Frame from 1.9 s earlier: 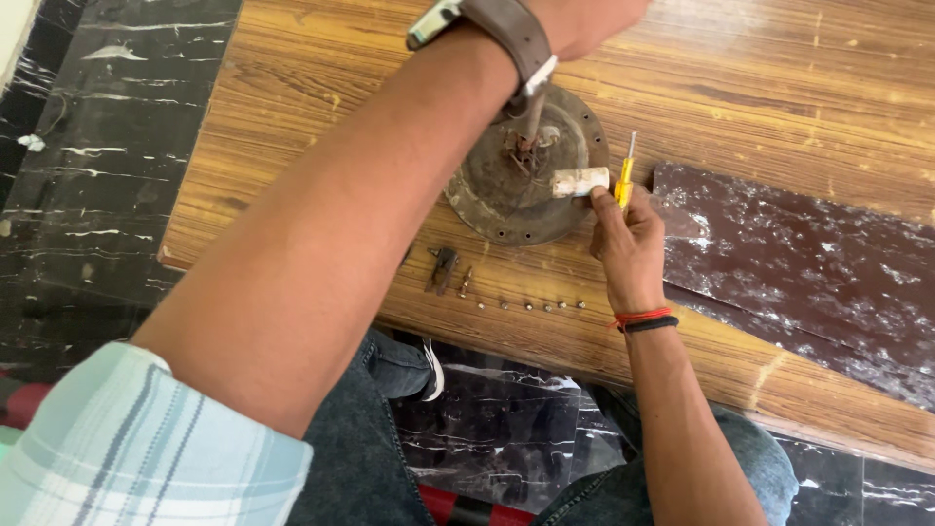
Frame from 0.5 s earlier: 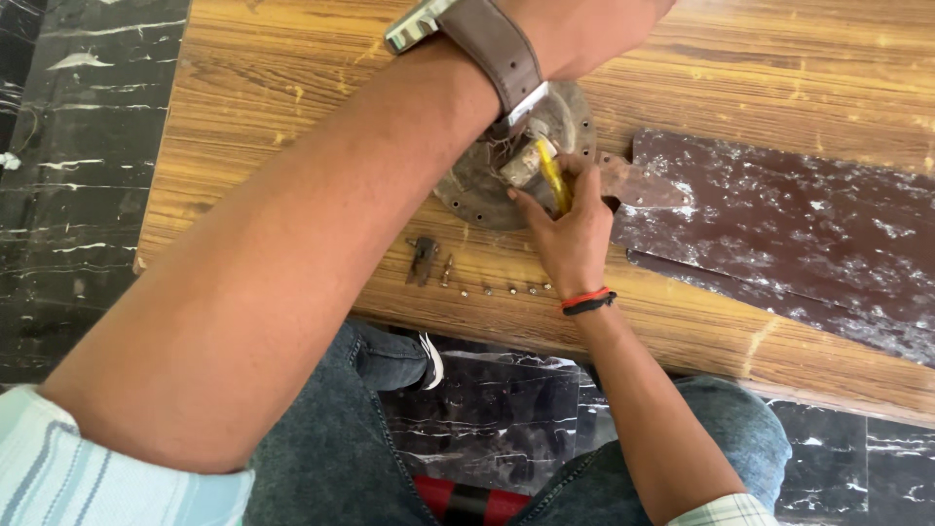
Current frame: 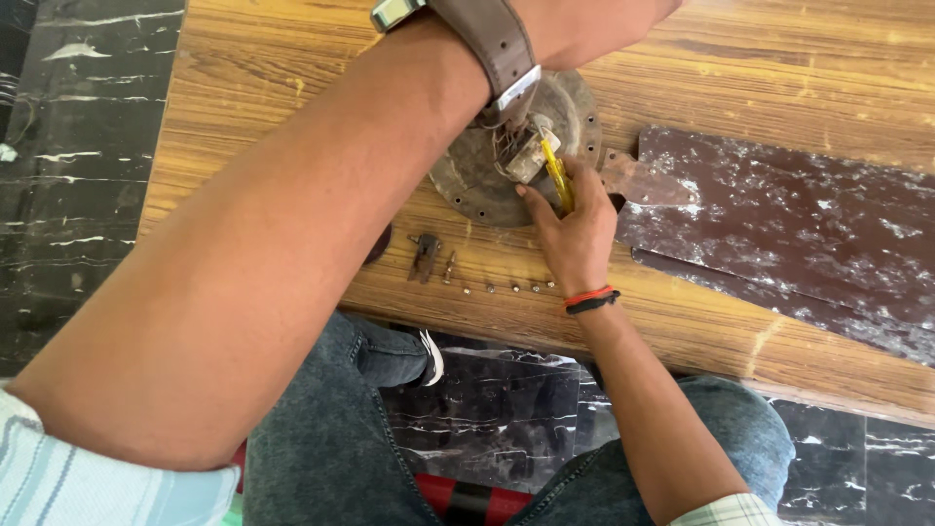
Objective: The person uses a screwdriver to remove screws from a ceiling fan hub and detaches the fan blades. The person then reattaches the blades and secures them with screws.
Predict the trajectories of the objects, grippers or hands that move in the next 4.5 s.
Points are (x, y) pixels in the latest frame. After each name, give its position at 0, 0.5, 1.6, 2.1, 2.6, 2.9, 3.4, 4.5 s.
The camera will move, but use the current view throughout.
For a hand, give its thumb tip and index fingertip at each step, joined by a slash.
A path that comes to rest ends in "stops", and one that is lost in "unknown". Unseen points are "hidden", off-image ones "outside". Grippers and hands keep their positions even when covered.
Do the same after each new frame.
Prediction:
yellow screwdriver: (555, 168) (554, 162) (576, 136) (552, 139) (568, 148) (560, 130) (547, 134) (552, 126)
round metal fan hub with downrod: hidden (506, 143) hidden hidden (543, 121) stops
white cylindrical capacitor: (532, 156) (517, 163) (515, 156) (520, 157) (533, 155) (530, 131) (514, 136) (518, 124)
right hand: (522, 190)/(558, 162) (528, 179)/(559, 159) (532, 160)/(568, 157) (538, 166)/(566, 166) (552, 163)/(568, 154) (539, 157)/(557, 151) (531, 152)/(550, 143) (533, 137)/(555, 143)

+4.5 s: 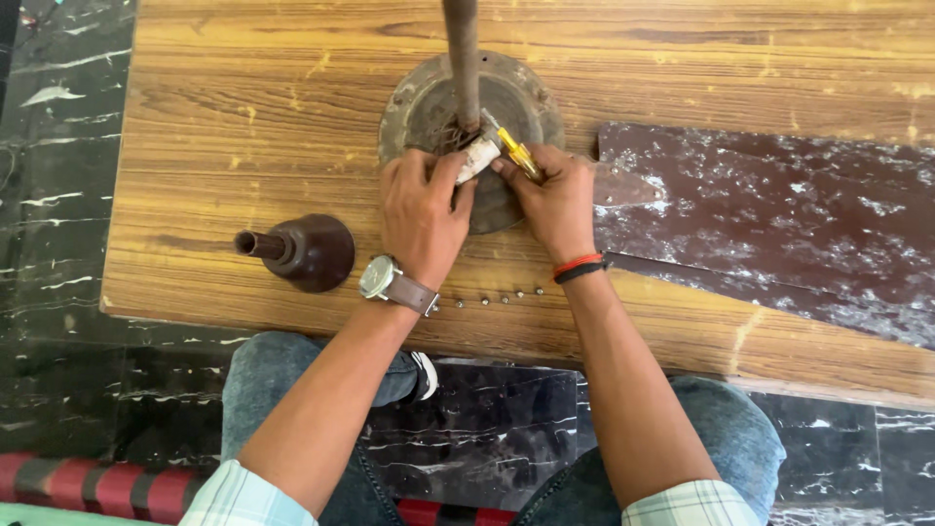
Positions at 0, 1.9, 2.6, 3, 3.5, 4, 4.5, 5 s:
yellow screwdriver: (514, 149) (504, 198) (506, 187) (535, 191) (549, 188) (562, 185) (631, 135) (527, 218)
round metal fan hub with downrod: (470, 137) (500, 149) (503, 148) (507, 154) (515, 146) (492, 145) (510, 153) hidden
left hand: (467, 183)/(458, 157) (674, 7)/outside outside outside outside outside outside unknown
right hand: (496, 162)/(519, 165) (502, 219)/(505, 206) (510, 208)/(511, 192) (550, 206)/(544, 203) (509, 216)/(501, 205) (581, 193)/(570, 187) (605, 158)/(605, 138) (527, 232)/(532, 213)

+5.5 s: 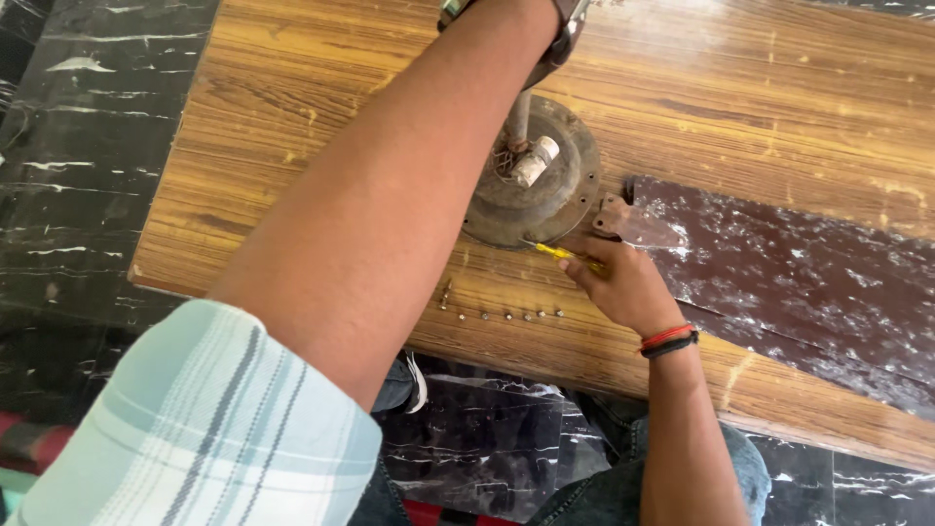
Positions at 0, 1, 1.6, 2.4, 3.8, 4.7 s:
yellow screwdriver: (561, 254) (756, 323) (841, 321) (812, 278) (808, 256) (798, 222)
brown fan blade with gold ornament: (796, 275) (838, 286) (905, 293) (892, 265) (872, 261) (900, 298)
right hand: (566, 263)/(571, 247) (732, 305)/(710, 312) (808, 301)/(801, 303) (781, 259)/(855, 256) (783, 243)/(858, 230) (759, 214)/(812, 220)

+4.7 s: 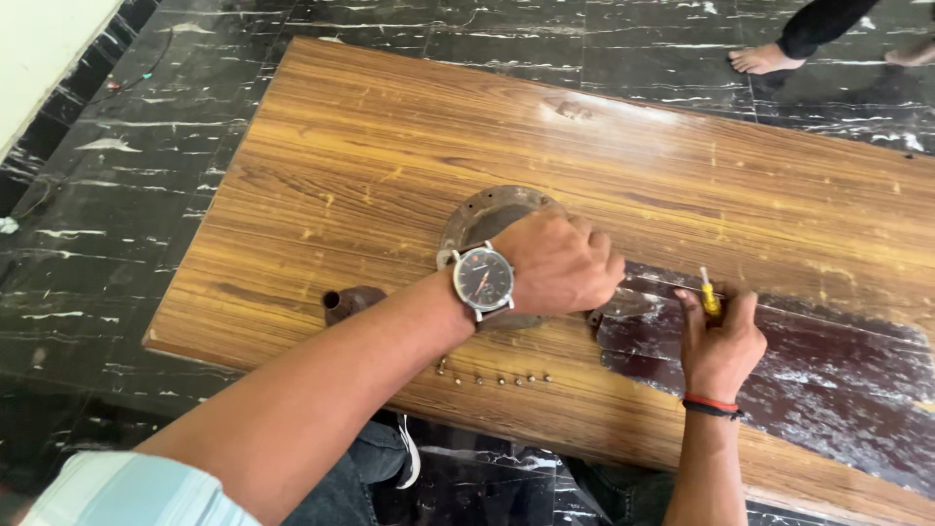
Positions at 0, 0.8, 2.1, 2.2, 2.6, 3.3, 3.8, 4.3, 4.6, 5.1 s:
yellow screwdriver: (710, 298) (703, 298) (697, 344) (697, 347) (695, 337) (690, 334) (693, 336) (692, 332) (693, 332) (689, 339)
brown fan blade with gold ornament: (774, 354) (778, 367) (725, 296) (725, 298) (724, 291) (720, 288) (724, 290) (721, 290) (722, 290) (711, 287)
left hand: (606, 253)/(563, 266) (590, 261)/(565, 263) (615, 144)/(593, 164) (618, 144)/(592, 161) (616, 127)/(583, 151) (626, 122)/(592, 153) (616, 115)/(592, 143) (618, 120)/(591, 145) stops
right hand: (680, 291)/(720, 296) (668, 292)/(705, 299) (690, 328)/(659, 335) (683, 324)/(664, 327) (675, 318)/(671, 326) (674, 316)/(666, 326) (674, 317)/(670, 329) (674, 313)/(668, 326) (675, 314)/(669, 326) (670, 320)/(650, 337)

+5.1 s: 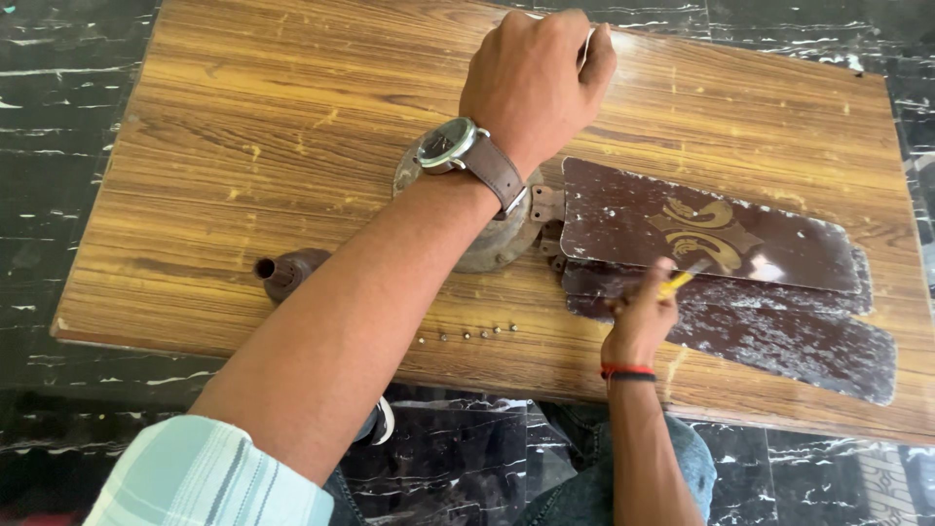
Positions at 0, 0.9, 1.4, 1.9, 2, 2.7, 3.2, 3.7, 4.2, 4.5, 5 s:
yellow screwdriver: (675, 283) (602, 245) (571, 202) (569, 209) (569, 210) (566, 221) (561, 211) stops
round metal fan hub with downrod: (470, 202) (464, 197) (467, 193) (461, 189) (460, 189) (469, 182) (476, 181) stops
left hand: (611, 30)/(576, 74) (621, 25)/(593, 71) (630, 32)/(595, 66) (637, 33)/(605, 56) (635, 31)/(606, 54) (639, 33)/(619, 41) (636, 41)/(608, 61) (634, 41)/(612, 57) stops
right hand: (656, 265)/(634, 284) (572, 261)/(572, 254) (559, 212)/(565, 183) (562, 222)/(561, 208) (564, 217)/(562, 209) (559, 219)/(559, 211) (551, 220)/(557, 206) (546, 216)/(560, 207) (547, 220)/(562, 212) (550, 219)/(556, 201) (549, 218)/(551, 206)

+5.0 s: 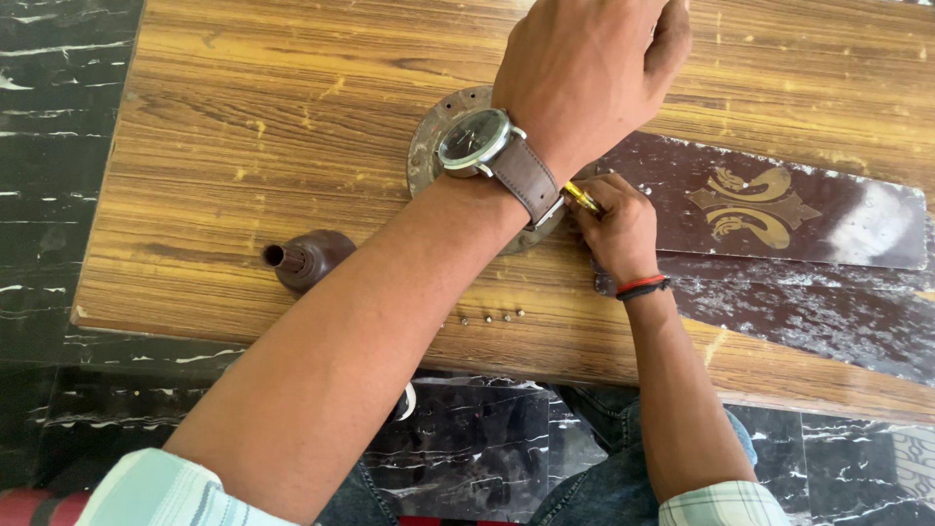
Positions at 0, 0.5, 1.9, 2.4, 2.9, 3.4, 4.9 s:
left hand: (678, 5)/(653, 20) (687, 11)/(661, 24) (686, 10)/(653, 40) (684, 13)/(643, 48) (685, 6)/(657, 23) (687, 16)/(655, 42) (693, 22)/(662, 46)

